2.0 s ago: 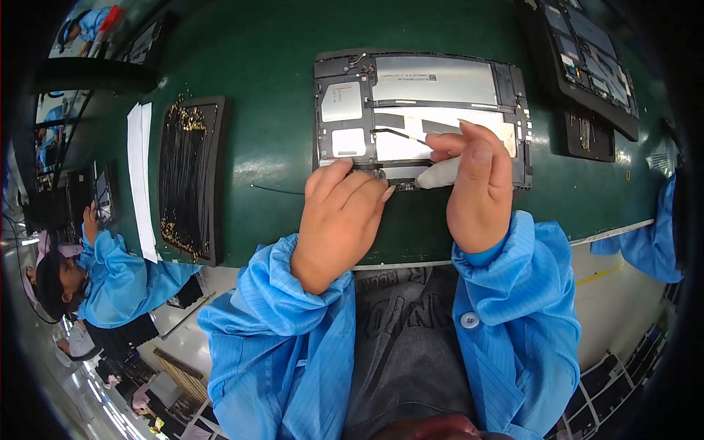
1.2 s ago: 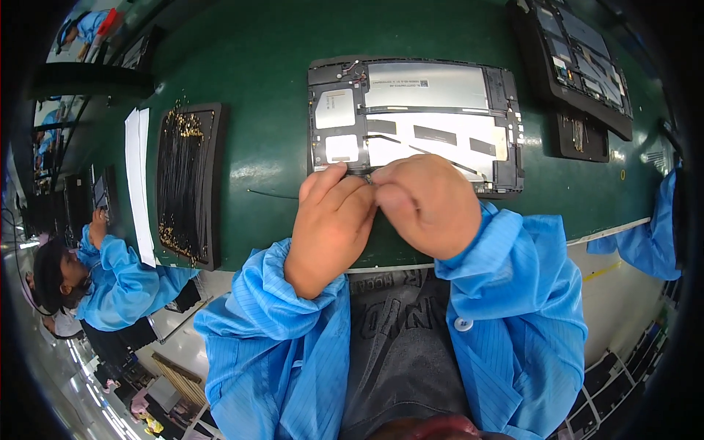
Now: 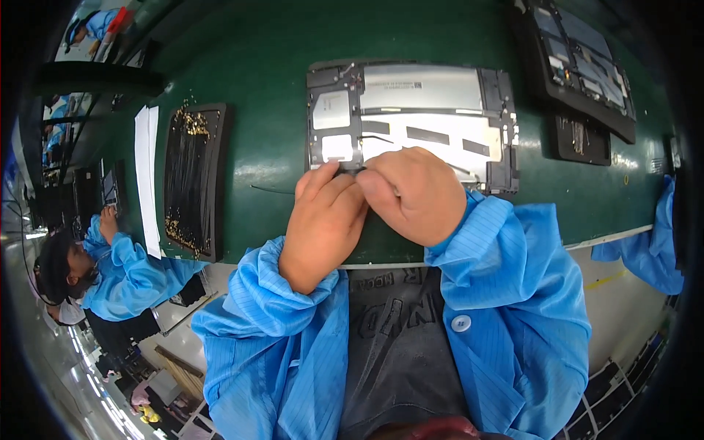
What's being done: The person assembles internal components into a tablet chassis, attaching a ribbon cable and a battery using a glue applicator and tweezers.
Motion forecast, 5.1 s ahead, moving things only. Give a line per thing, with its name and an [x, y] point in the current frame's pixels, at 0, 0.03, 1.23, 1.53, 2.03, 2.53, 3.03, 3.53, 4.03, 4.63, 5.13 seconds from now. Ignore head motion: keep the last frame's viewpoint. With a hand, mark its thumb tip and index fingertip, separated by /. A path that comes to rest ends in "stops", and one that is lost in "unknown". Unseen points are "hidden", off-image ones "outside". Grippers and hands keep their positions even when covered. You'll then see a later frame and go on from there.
white-wrapped pointed tool: hidden hidden [424, 153] [423, 172] [401, 144] [371, 155] [418, 183] [471, 220] [522, 261] [521, 216] [505, 186]
thin black antenna cable: [283, 192] [283, 190] [357, 211] [357, 198] [351, 193] [363, 173] [408, 84] stops
thin gray antenna cable: hidden hidden hidden hidden hidden hidden [586, 140] [589, 153] [478, 256] [343, 207] [400, 201]
left hand: [365, 205]/[369, 189] [363, 202]/[366, 188] [361, 235]/[365, 223] [358, 216]/[363, 206] [356, 221]/[364, 211] [354, 206]/[363, 202] [337, 195]/[358, 202] [338, 195]/[360, 202] [447, 276]/[471, 245] [448, 197]/[456, 184] [446, 196]/[456, 183]
right hand: [368, 190]/[370, 184] [384, 167]/[381, 163] [450, 100]/[427, 103] [419, 110]/[408, 109] [385, 147]/[383, 140] [371, 160]/[375, 158] [596, 152]/[601, 151] [602, 173]/[596, 172] [505, 261]/[501, 255] [526, 169]/[510, 164] [527, 180]/[528, 156]

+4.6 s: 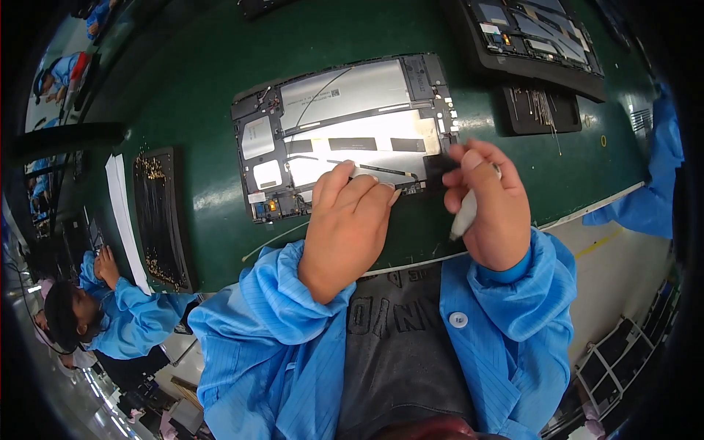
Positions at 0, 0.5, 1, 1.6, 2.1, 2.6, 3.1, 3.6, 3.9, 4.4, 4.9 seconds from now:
open tablet chassis: [343, 137] [343, 137] [346, 132] [278, 118] [152, 76] [133, 70] stops
open tablet chassis: [264, 5] [264, 5] [264, 5] [264, 5] [264, 5] [217, 25] [238, 19] [332, 144] stops
white-wrapped pointed tool: [466, 212] [436, 186] [427, 178] [409, 197] [395, 211] [401, 212] [394, 222] hidden hidden hidden [313, 215]
thin gray antenna cable: [280, 235] [335, 218] hidden hidden hidden hidden hidden hidden hidden hidden hidden
thin black antenna cable: hidden hidden hidden hidden hidden hidden hidden hidden hidden [158, 183] [262, 218]
left hand: [386, 205]/[390, 191] [385, 204]/[391, 189] [337, 182]/[339, 159] [124, 190]/[150, 171] [125, 100]/[139, 95] [169, 46]/[182, 55] [162, 47]/[178, 43] [168, 177]/[160, 179] [152, 187]/[154, 188] [166, 179]/[165, 183] [252, 227]/[246, 220]
right hand: [463, 161]/[448, 157] [460, 175]/[461, 147] [434, 145]/[429, 132] [342, 127]/[324, 176] [369, 161]/[363, 168] [386, 169]/[370, 177] [373, 195]/[358, 189] [342, 282]/[338, 266] [335, 262]/[331, 248] [312, 220]/[315, 218] [275, 221]/[281, 210]

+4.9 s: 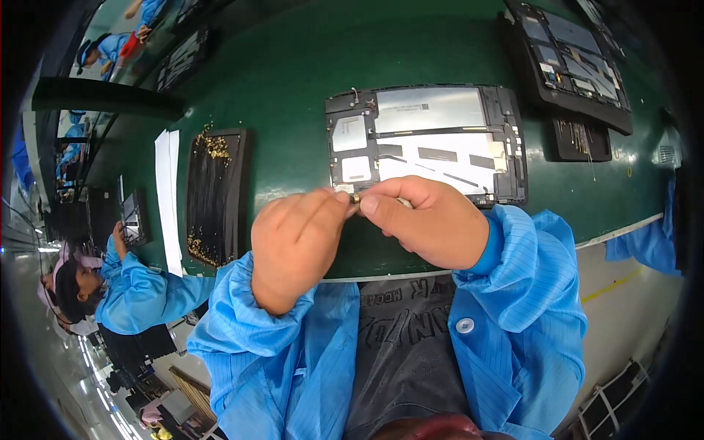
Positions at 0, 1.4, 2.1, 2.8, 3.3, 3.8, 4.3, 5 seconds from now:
white-wrapped pointed tool: [403, 202] [426, 192] [424, 193] [422, 194] [422, 194] [433, 182] [444, 172] [402, 173]
thin black antenna cable: [352, 199] hidden [305, 205] [304, 205] [304, 205] [304, 209] [332, 209] [363, 217]
right hand: [373, 201]/[366, 197] [446, 176]/[444, 154] unknown

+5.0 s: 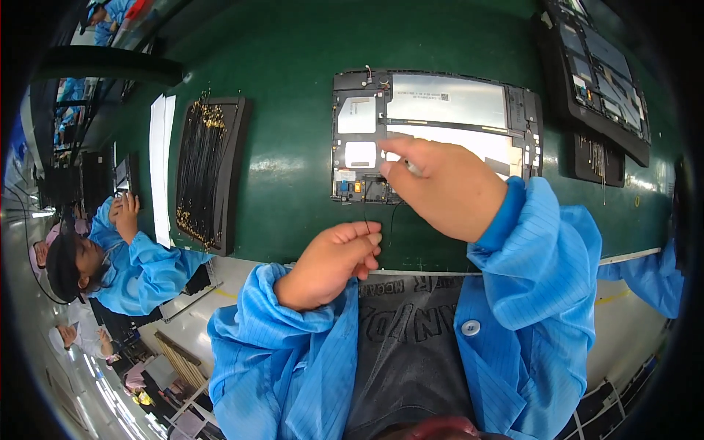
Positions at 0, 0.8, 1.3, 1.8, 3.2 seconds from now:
white-wrapped pointed tool: [412, 167] hidden hidden [500, 289] hidden
thin black antenna cable: [365, 211] [407, 114] [407, 114] [407, 114] hidden
thin gray antenna cable: hidden [612, 186] [602, 194] [421, 227] [488, 202]
left hand: [374, 238]/[381, 232] [341, 204]/[365, 209] [362, 213]/[374, 215] [452, 298]/[477, 285] [456, 216]/[464, 200]
right hand: [395, 165]/[393, 144] [515, 155]/[509, 148] [598, 217]/[593, 218] [481, 299]/[475, 296] [478, 212]/[487, 195]

